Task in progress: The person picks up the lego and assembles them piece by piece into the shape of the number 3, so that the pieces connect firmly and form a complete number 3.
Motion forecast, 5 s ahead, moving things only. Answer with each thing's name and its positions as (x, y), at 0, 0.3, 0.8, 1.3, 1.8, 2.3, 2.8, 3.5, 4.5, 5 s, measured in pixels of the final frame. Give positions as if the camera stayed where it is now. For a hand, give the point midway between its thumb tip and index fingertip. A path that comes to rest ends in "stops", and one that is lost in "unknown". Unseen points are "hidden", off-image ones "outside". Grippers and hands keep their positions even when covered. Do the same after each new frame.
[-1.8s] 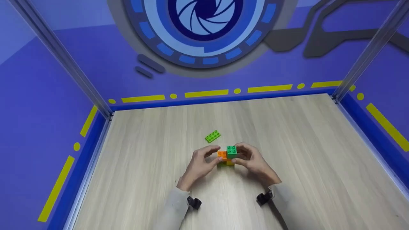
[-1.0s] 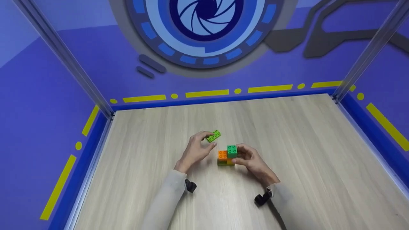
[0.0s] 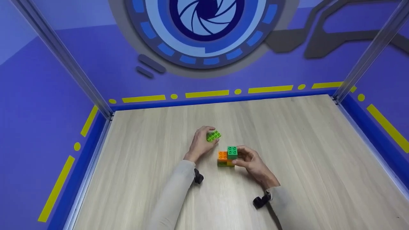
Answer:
lime green flat lego plate: (213, 136) (214, 136) (214, 137) (213, 135) (215, 134) (219, 136) (225, 139) (228, 146) (228, 150) (229, 150)
left hand: (219, 136) (219, 136) (219, 138) (218, 137) (221, 136) (226, 138) (232, 141) (235, 148) (235, 152) (235, 153)

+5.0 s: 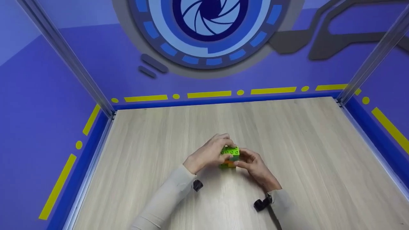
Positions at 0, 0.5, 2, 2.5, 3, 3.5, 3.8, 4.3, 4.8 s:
lime green flat lego plate: (230, 151) (230, 151) (229, 151) (229, 145) (228, 138) (228, 130) (226, 129) (225, 133) (224, 135)
green, orange and yellow lego stack: (230, 162) (229, 161) (228, 161) (229, 158) (229, 154) (229, 146) (228, 145) (228, 147) (227, 149)
left hand: (236, 155) (236, 154) (225, 160) (225, 157) (224, 153) (224, 147) (223, 146) (223, 149) (222, 150)
right hand: (235, 158) (235, 158) (235, 159) (236, 157) (238, 152) (237, 145) (236, 146) (236, 148) (235, 150)

